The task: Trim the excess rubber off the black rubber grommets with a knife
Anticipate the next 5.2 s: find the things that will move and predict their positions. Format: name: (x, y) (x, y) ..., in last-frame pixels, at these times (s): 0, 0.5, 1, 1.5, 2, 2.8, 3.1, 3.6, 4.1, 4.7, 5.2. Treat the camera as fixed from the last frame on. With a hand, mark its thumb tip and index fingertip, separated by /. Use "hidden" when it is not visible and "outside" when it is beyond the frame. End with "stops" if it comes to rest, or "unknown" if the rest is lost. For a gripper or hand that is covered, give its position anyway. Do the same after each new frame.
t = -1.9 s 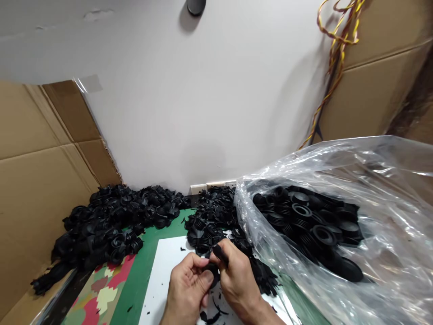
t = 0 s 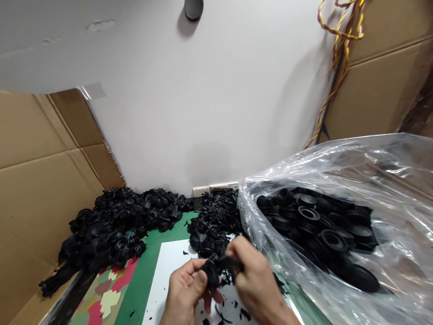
black-handled trimming knife: (231, 265) (248, 241) (240, 248) (240, 246) (238, 248) (239, 248) (239, 248) (240, 248) (233, 252) (230, 257) (229, 259)
ribbed black rubber grommet: (210, 274) (204, 267) (205, 268) (206, 266) (205, 267) (207, 269) (207, 268) (208, 268) (209, 268) (207, 268) (203, 272)
left hand: (208, 268)/(213, 266) (198, 262)/(208, 254) (200, 264)/(210, 257) (201, 265)/(208, 252) (202, 265)/(209, 251) (203, 266)/(211, 254) (203, 267)/(211, 254) (202, 267)/(211, 254) (214, 276)/(205, 257) (212, 274)/(205, 257) (209, 274)/(203, 263)
right hand: (235, 252)/(233, 262) (239, 239)/(235, 240) (229, 240)/(234, 256) (229, 239)/(233, 255) (228, 243)/(232, 258) (228, 242)/(231, 258) (227, 240)/(232, 257) (227, 242)/(234, 258) (216, 257)/(220, 267) (210, 262)/(218, 276) (211, 264)/(217, 278)

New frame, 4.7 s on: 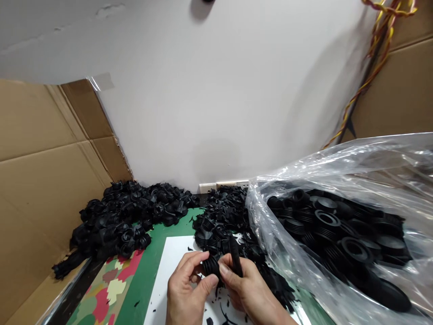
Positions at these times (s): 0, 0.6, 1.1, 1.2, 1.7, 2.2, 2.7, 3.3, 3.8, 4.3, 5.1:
black-handled trimming knife: (235, 256) (234, 259) (238, 256) (240, 260) (221, 290) (263, 243) (228, 298) (218, 313) (232, 298) (215, 324) (250, 252)
ribbed black rubber grommet: (211, 266) (208, 270) (209, 270) (211, 271) (213, 281) (217, 283) (209, 285) (212, 281) (209, 281) (210, 284) (211, 276)
left hand: (216, 273)/(209, 255) (214, 273)/(207, 261) (213, 272)/(211, 270) (212, 273)/(212, 271) (215, 287)/(222, 293) (217, 287)/(220, 284) (216, 286)/(219, 288) (215, 288)/(222, 278) (209, 285)/(213, 289) (205, 283)/(217, 288) (218, 286)/(211, 275)
right hand: (215, 260)/(222, 275) (215, 262)/(222, 277) (217, 259)/(222, 270) (222, 258)/(219, 262) (226, 274)/(221, 283) (245, 235)/(247, 251) (226, 276)/(220, 291) (233, 280)/(222, 288) (231, 271)/(223, 278) (225, 281)/(219, 300) (238, 247)/(237, 242)

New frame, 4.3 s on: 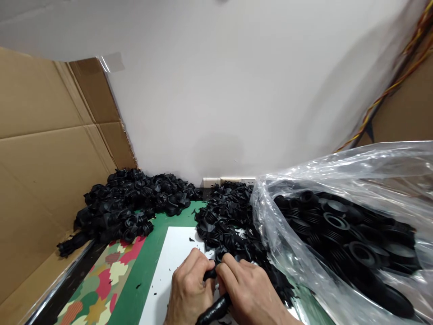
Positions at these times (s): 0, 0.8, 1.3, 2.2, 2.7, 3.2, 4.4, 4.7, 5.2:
black-handled trimming knife: (215, 311) (253, 246) (234, 257) (243, 246) (242, 247) (239, 248) (245, 246) (242, 247) (235, 261)
ribbed black rubber grommet: (211, 273) (213, 266) (213, 262) (217, 260) (216, 258) (216, 261) (216, 261) (214, 263) (210, 264)
left hand: (206, 271)/(218, 277) (219, 275)/(213, 264) (221, 274)/(211, 258) (219, 268)/(212, 249) (218, 261)/(213, 247) (223, 272)/(220, 253) (222, 273)/(215, 255) (217, 269)/(216, 262) (213, 268)/(216, 265)
right hand: (226, 271)/(220, 289) (241, 240)/(240, 235) (220, 267)/(226, 274) (221, 252)/(229, 266) (221, 252)/(223, 263) (220, 252)/(226, 269) (223, 252)/(232, 266) (221, 252)/(231, 266) (223, 258)/(229, 275)

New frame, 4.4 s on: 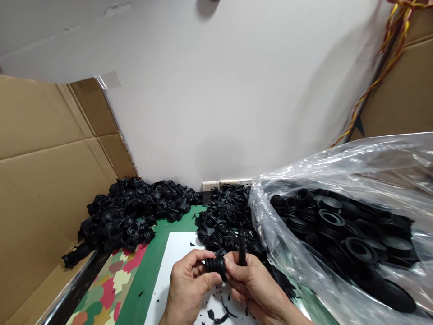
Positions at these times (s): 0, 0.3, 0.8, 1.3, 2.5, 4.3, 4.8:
black-handled trimming knife: (242, 248) (240, 249) (234, 263) (226, 267) (235, 253) (262, 243) (265, 238)
sheet of joined black rubber grommets: (217, 232) (217, 232) (217, 232) (217, 232) (217, 232) (217, 232) (221, 244)
left hand: (221, 276)/(215, 259) (217, 273)/(215, 266) (214, 272)/(216, 269) (211, 271)/(217, 277) (216, 271)/(216, 261) (211, 227)/(218, 231) (197, 241)/(198, 244)
right hand: (221, 255)/(231, 269) (220, 255)/(231, 269) (221, 261)/(228, 278) (222, 267)/(231, 277) (216, 262)/(222, 272) (250, 235)/(240, 243) unknown

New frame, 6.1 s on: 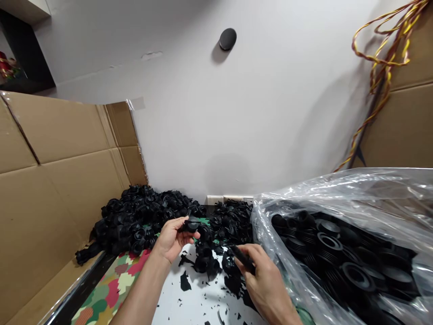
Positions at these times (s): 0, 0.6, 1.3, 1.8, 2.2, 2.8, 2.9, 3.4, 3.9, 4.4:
black-handled trimming knife: (244, 260) (255, 253) (249, 254) (266, 252) (265, 257) (256, 262) (263, 260) (258, 268) (244, 265) (271, 249)
sheet of joined black rubber grommets: (208, 251) (219, 263) (226, 269) (226, 268) (221, 265) (218, 264) (216, 264) (216, 264) (217, 268) (222, 278)
left hand: (191, 218)/(190, 222) (195, 232)/(192, 235) (221, 246)/(224, 268) (218, 254)/(212, 268) (218, 258)/(212, 270) (220, 262)/(213, 275) (220, 262)/(212, 273) (223, 262)/(215, 274) (224, 268)/(216, 277) (219, 262)/(212, 271)
right hand: (239, 256)/(233, 252) (234, 253)/(238, 265) (229, 257)/(231, 267) (247, 244)/(239, 247) (243, 247)/(244, 252) (232, 260)/(237, 259) (236, 256)/(240, 256) (232, 265)/(235, 264) (233, 259)/(228, 262) (246, 245)/(247, 249)

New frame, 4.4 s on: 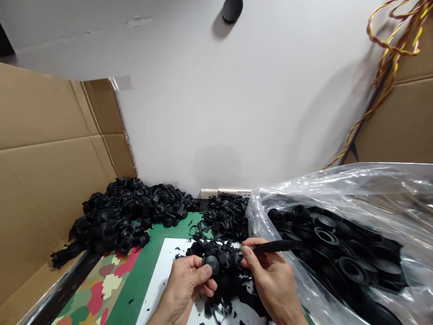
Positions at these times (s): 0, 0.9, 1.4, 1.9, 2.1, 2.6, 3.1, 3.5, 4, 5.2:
black-handled trimming knife: (269, 247) (242, 269) (240, 268) (222, 266) (221, 254) (230, 238) (216, 281) (206, 279) (247, 249) (247, 263)
ribbed black rubber grommet: (211, 265) (208, 259) (212, 268) (210, 275) (215, 275) (205, 267) (202, 269) (203, 269) (204, 266) (206, 271)
left hand: (214, 262)/(205, 272) (211, 269)/(205, 248) (213, 285)/(219, 264) (206, 282)/(218, 278) (203, 278)/(218, 278) (202, 285)/(207, 265) (209, 278)/(213, 265) (202, 278)/(212, 272) (205, 280)/(204, 257) (208, 282)/(209, 265)
right hand: (243, 243)/(243, 246) (223, 261)/(222, 272) (231, 259)/(220, 255) (221, 265)/(223, 282) (220, 258)/(222, 268) (229, 235)/(225, 240) (224, 270)/(211, 271) (224, 262)/(217, 265) (235, 244)/(234, 253) (240, 252)/(231, 251)

